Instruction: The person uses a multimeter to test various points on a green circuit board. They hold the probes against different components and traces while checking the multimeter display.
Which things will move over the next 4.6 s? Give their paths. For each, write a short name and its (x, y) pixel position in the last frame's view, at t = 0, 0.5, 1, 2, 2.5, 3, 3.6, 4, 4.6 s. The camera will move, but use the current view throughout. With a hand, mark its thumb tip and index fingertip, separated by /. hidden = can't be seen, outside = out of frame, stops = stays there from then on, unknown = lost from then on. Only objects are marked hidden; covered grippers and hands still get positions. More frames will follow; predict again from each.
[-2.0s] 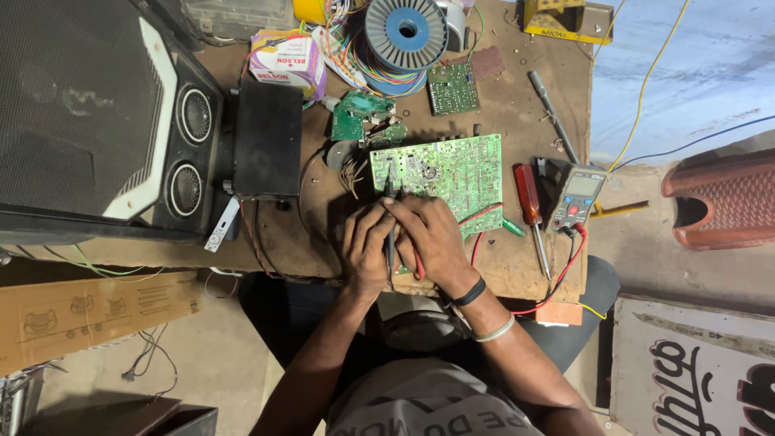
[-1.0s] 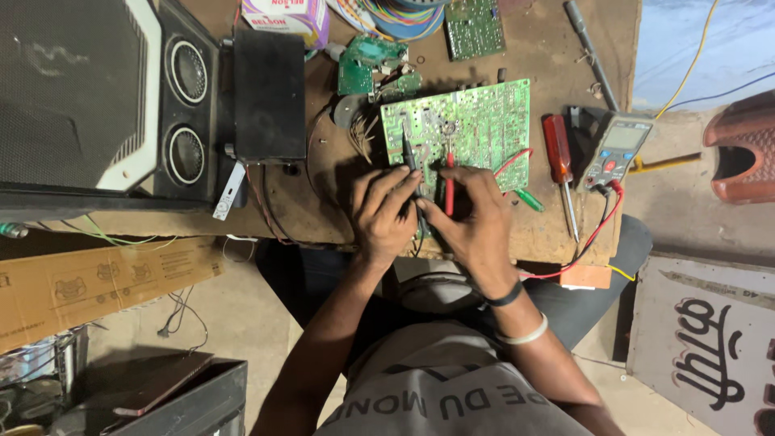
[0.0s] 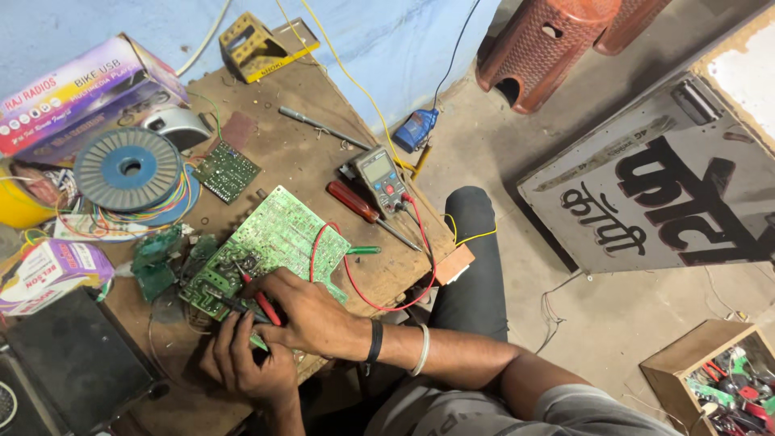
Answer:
black multimeter probe: (242, 310) (252, 301) (261, 292) (264, 302) hidden hidden hidden hidden hidden
red multimeter probe: (264, 303) (275, 285) (274, 276) (272, 269) (291, 267) (293, 269) (286, 274) (284, 282) (277, 287)
left hand: (253, 321)/(248, 315) (265, 313)/(254, 307) (281, 297)/(251, 294) (283, 312)/(252, 301) (274, 319)/(258, 300) (321, 380)/(312, 374) (400, 306)/(394, 297) (390, 310)/(383, 302) (389, 314)/(381, 306)
right hand: (264, 333)/(251, 294) (287, 296)/(268, 272) (276, 279)/(265, 265) (275, 283)/(262, 264) (273, 317)/(270, 263) (276, 314)/(270, 266) (270, 322)/(267, 272) (266, 327)/(263, 279) (262, 335)/(258, 284)

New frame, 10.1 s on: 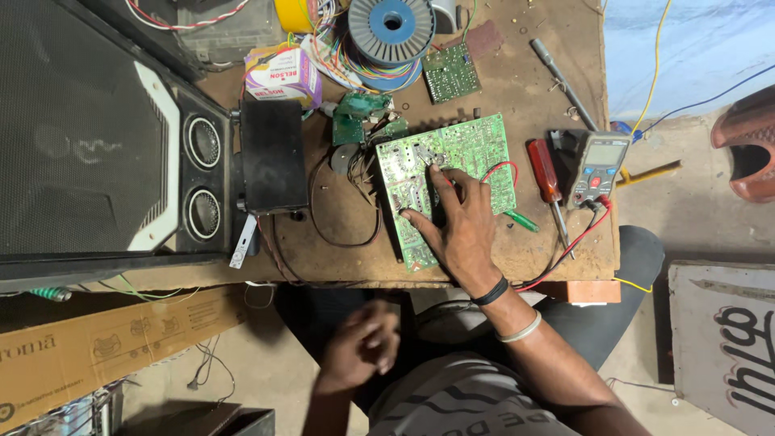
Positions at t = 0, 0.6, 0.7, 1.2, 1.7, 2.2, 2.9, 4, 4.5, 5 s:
black multimeter probe: hidden hidden hidden hidden (324, 306) (358, 208) (376, 218) (367, 216) (364, 221) (376, 217)
left hand: (370, 321)/(373, 335) (396, 326)/(406, 326) (408, 345)/(415, 349) (396, 373)/(395, 362) (341, 289)/(340, 278) (381, 188)/(384, 172) (397, 198)/(397, 186) (383, 202)/(382, 191) (384, 199)/(382, 187) (391, 197)/(393, 182)

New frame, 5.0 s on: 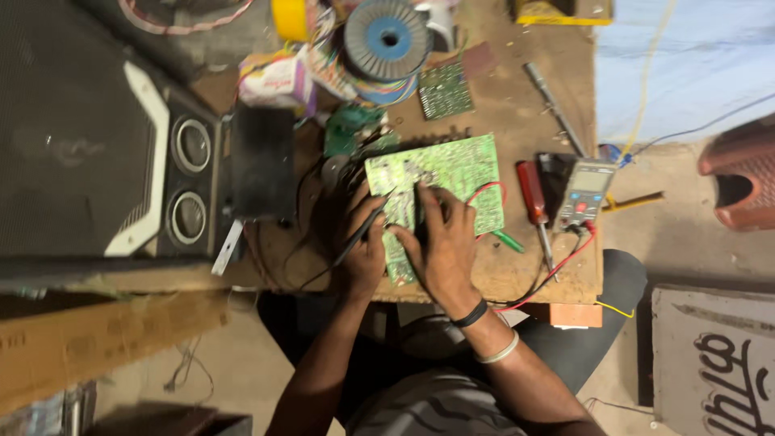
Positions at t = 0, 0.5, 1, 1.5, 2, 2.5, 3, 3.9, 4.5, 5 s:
black multimeter probe: (362, 230) (363, 233) (364, 234) (364, 233) (365, 231) (365, 229) (366, 227) (352, 231) (347, 235) (366, 231)

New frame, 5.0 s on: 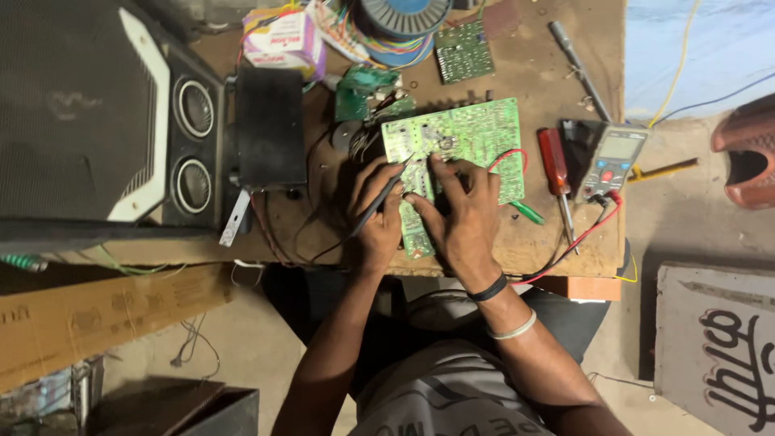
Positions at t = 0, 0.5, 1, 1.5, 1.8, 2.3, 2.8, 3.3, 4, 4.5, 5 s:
black multimeter probe: (377, 202) (377, 203) (373, 203) (373, 203) (371, 206) (373, 203) (377, 203) (372, 205) (364, 204) (364, 206) (353, 200)
left hand: (397, 182)/(396, 167) (399, 181)/(398, 167) (397, 181)/(397, 166) (397, 181)/(397, 165) (394, 180)/(391, 161) (397, 180)/(395, 163) (396, 180)/(392, 161) (392, 180)/(387, 159) (381, 183)/(379, 162) (384, 182)/(382, 162) (375, 176)/(377, 159)

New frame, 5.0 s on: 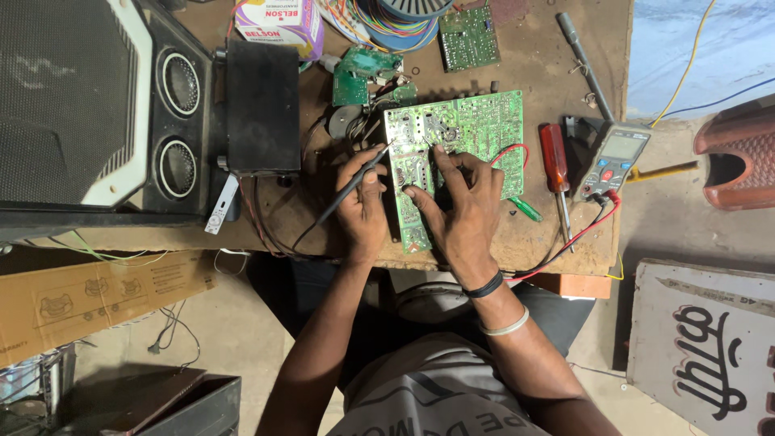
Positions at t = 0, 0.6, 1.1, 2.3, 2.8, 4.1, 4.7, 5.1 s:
black multimeter probe: (348, 189) (348, 190) (360, 189) (375, 192) stops
red multimeter probe: (458, 168) (458, 166) (459, 166) (462, 179) (456, 204) (463, 243) stops
left hand: (373, 165)/(375, 147) (376, 165)/(376, 144) (380, 170)/(376, 148) (395, 171)/(393, 150) stops
right hand: (409, 192)/(439, 148) (409, 191)/(440, 147) (408, 192)/(439, 147) (450, 197)/(441, 164) (451, 218)/(437, 188) (468, 248)/(461, 234) (460, 252)/(445, 230) (457, 258)/(440, 228)

